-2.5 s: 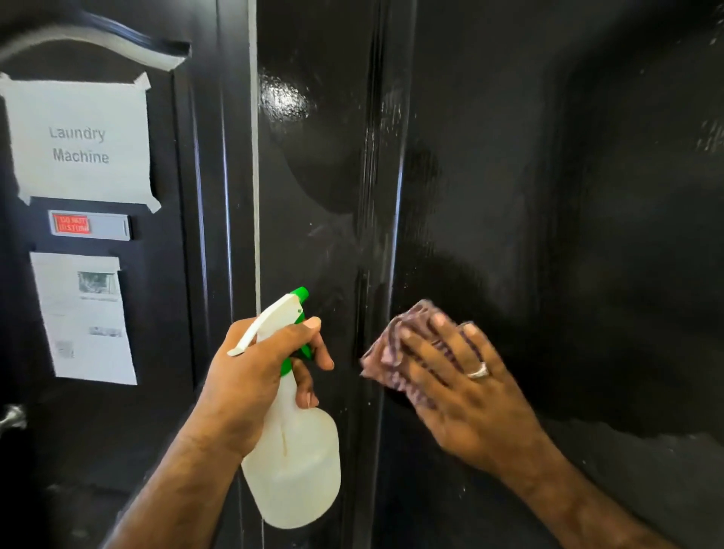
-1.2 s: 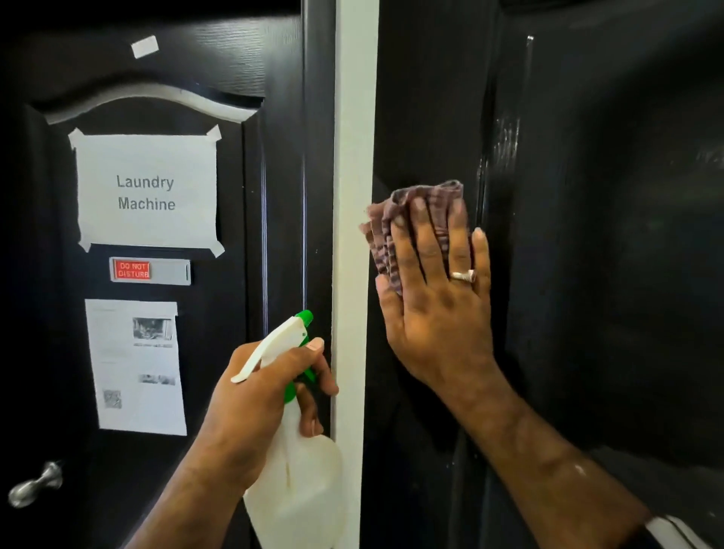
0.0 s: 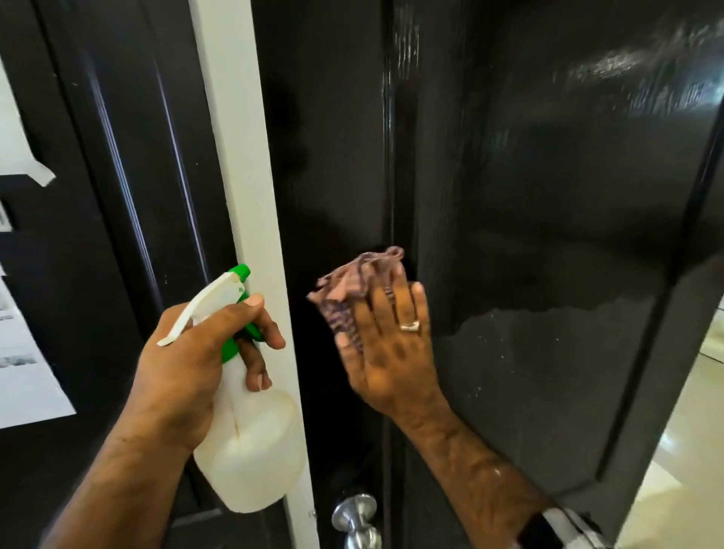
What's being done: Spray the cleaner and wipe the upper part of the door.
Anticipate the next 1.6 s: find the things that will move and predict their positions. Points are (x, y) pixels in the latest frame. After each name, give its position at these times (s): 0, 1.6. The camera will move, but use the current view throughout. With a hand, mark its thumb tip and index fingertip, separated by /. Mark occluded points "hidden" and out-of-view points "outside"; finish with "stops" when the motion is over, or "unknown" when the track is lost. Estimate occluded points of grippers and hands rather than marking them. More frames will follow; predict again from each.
white spray bottle with green nozzle: (244, 408) (270, 382)
left hand: (256, 303)/(264, 312) (281, 276)/(287, 304)

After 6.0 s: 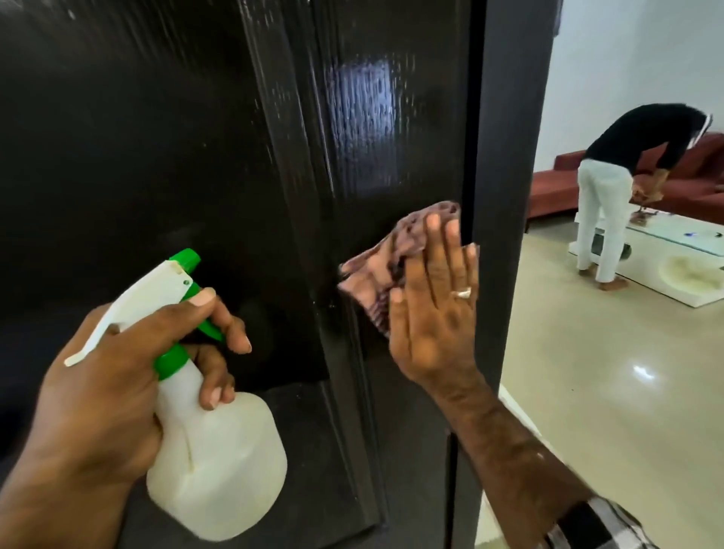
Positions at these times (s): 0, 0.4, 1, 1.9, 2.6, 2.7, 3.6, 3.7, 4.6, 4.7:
white spray bottle with green nozzle: (204, 419) (177, 444) (146, 474) (231, 536) (270, 523) (271, 525) outside outside outside outside
pink checked cloth: hidden (346, 301) (404, 277) (369, 367) (402, 356) (391, 325) (403, 343) (376, 352) (322, 344) (277, 404)
left hand: (203, 298)/(229, 335) (181, 318)/(196, 343) (148, 344)/(164, 369) (255, 433)/(259, 454) (288, 429)/(290, 442) (286, 432)/(282, 439) (228, 509)/(228, 515) (246, 508)/(235, 508) (224, 535)/(216, 535) (214, 534)/(212, 538)

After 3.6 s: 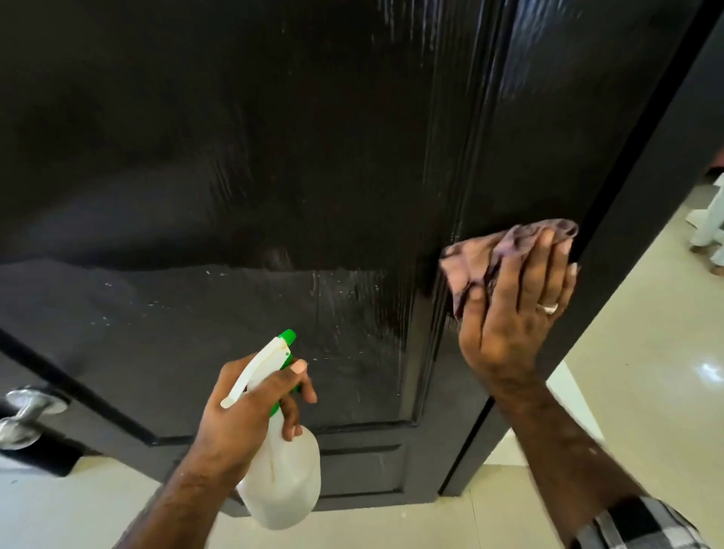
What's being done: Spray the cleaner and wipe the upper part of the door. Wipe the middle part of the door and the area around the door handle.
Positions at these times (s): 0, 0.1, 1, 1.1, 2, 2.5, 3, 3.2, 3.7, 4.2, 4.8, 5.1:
white spray bottle with green nozzle: (276, 446) (284, 443) (270, 457) (265, 455) (196, 461) (106, 454) (4, 467) outside outside outside outside outside
pink checked cloth: (503, 260) (469, 263) (415, 240) (355, 290) (316, 278) (246, 323) (201, 346) (214, 290) (139, 257) (106, 288) outside (16, 339)
left hand: (303, 366)/(299, 372) (317, 370)/(305, 367) (298, 385)/(286, 384) (291, 382)/(283, 385) (205, 384)/(208, 378) (122, 382)/(143, 377) (18, 395)/(65, 389) (11, 397)/(49, 396) (1, 403)/outside outside outside outside
right hand: (474, 281)/(515, 242) (438, 283)/(474, 241) (371, 290)/(381, 244) (349, 323)/(337, 284) (308, 330)/(291, 290) (256, 354)/(218, 323) (236, 367)/(184, 342) (220, 312)/(186, 271) (160, 295)/(112, 246) (131, 316)/(57, 272) outside (66, 358)/outside

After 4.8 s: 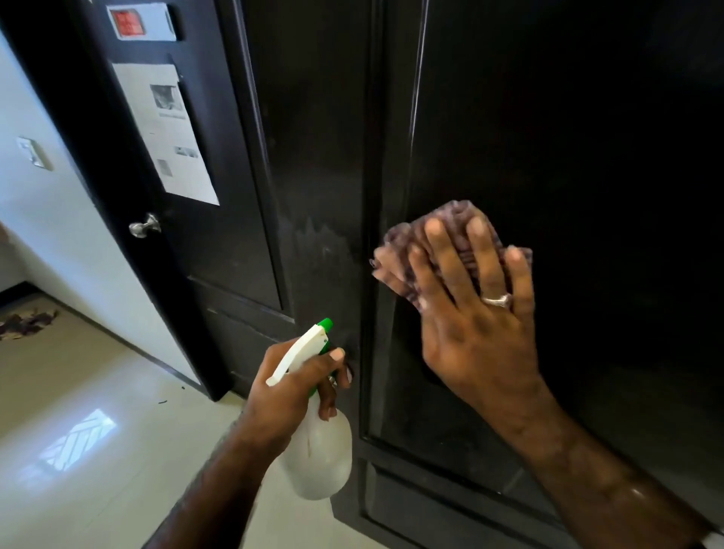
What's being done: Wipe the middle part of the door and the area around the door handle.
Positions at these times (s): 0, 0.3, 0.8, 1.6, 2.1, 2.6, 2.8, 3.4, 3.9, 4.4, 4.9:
white spray bottle with green nozzle: (313, 423) (277, 374) (236, 350) (207, 346) (192, 345) (199, 352) (197, 347) (214, 369) (276, 373) (279, 375) (351, 412)
pink checked cloth: (443, 251) (390, 327) (387, 320) (303, 259) (315, 311) (317, 304) (370, 337) (452, 366) (420, 367) (400, 368) (469, 400)
left hand: (339, 351)/(320, 342) (304, 318)/(298, 314) (270, 297)/(275, 312) (229, 297)/(232, 291) (220, 298)/(221, 300) (227, 306)/(221, 296) (221, 308)/(224, 302) (249, 329)/(247, 338) (313, 332)/(314, 330) (310, 329)/(312, 331) (379, 364)/(378, 373)
right hand: (430, 299)/(423, 244) (415, 357)/(383, 311) (392, 336)/(384, 291) (318, 308)/(287, 263) (340, 345)/(294, 308) (338, 346)/(300, 308) (384, 370)/(343, 334) (464, 385)/(438, 342) (440, 395)/(411, 358) (414, 386)/(378, 349) (482, 428)/(458, 394)

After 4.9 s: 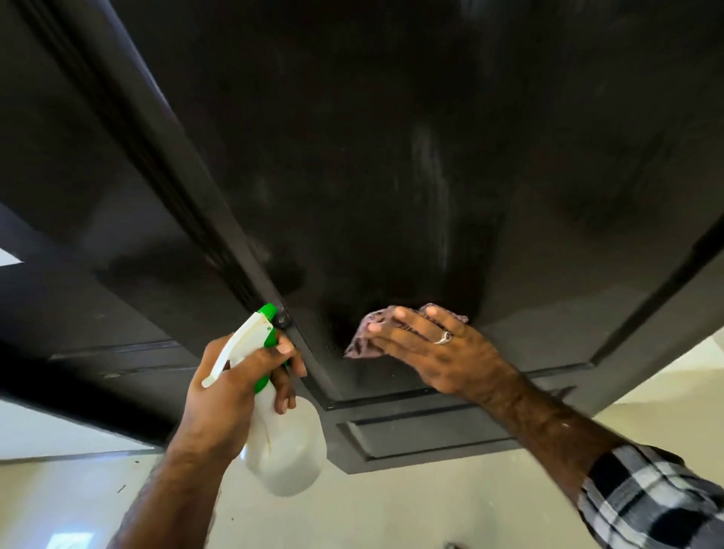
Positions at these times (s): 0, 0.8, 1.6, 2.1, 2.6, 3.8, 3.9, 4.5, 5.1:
white spray bottle with green nozzle: (278, 414) (332, 454) (391, 409) (611, 372) (557, 363) (573, 387) (578, 386) (575, 390) (566, 400)
pink checked cloth: (394, 331) (559, 309) (540, 304) outside (665, 273) outside outside (648, 323) (687, 321)
left hand: (286, 351)/(290, 360) (354, 382)/(344, 372) (432, 346)/(424, 356) (620, 311)/(634, 315) (601, 309)/(574, 303) (627, 343)/(609, 342) (628, 341)/(610, 340) (621, 342)/(609, 349) (611, 356)/(605, 366)
right hand: (415, 347)/(380, 331) (532, 316)/(578, 292) (563, 325)/(557, 289) outside (672, 293)/(701, 255) outside (708, 280)/outside (627, 331)/(653, 308) (676, 324)/outside

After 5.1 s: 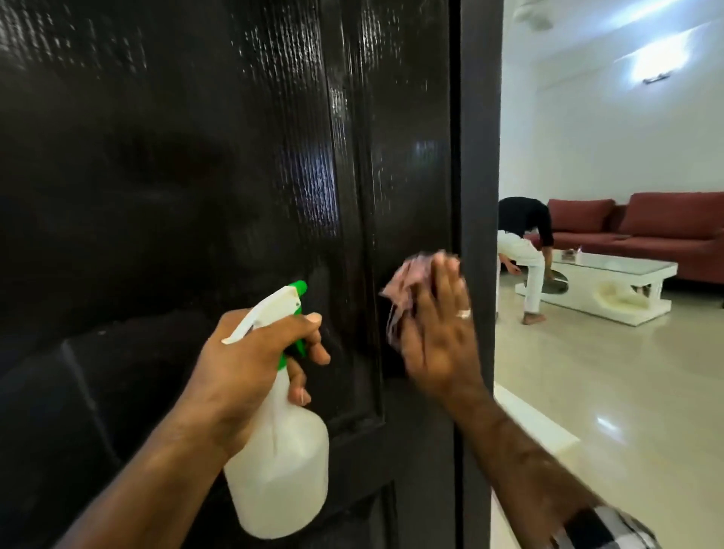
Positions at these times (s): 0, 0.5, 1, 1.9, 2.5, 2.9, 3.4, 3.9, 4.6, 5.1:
white spray bottle with green nozzle: (276, 430) (299, 480) (292, 474) (240, 543) (176, 547) outside outside outside outside outside
pink checked cloth: (416, 290) (434, 312) (385, 331) (375, 269) (307, 278) (324, 292) (299, 345) (235, 383) (98, 307) (37, 361)
left hand: (319, 322)/(320, 345) (334, 378)/(334, 390) (321, 371)/(321, 378) (281, 428)/(263, 420) (213, 420)/(217, 432) (186, 432)/(187, 452) (175, 435)/(174, 443) (116, 451)/(123, 462) outside outside
right hand: (410, 299)/(430, 250) (419, 325)/(447, 274) (371, 342)/(374, 294) (358, 286)/(377, 240) (284, 308)/(304, 255) (306, 315)/(326, 261) (285, 360)/(292, 301) (227, 417)/(217, 357) (66, 372)/(98, 298) (7, 412)/(34, 329)

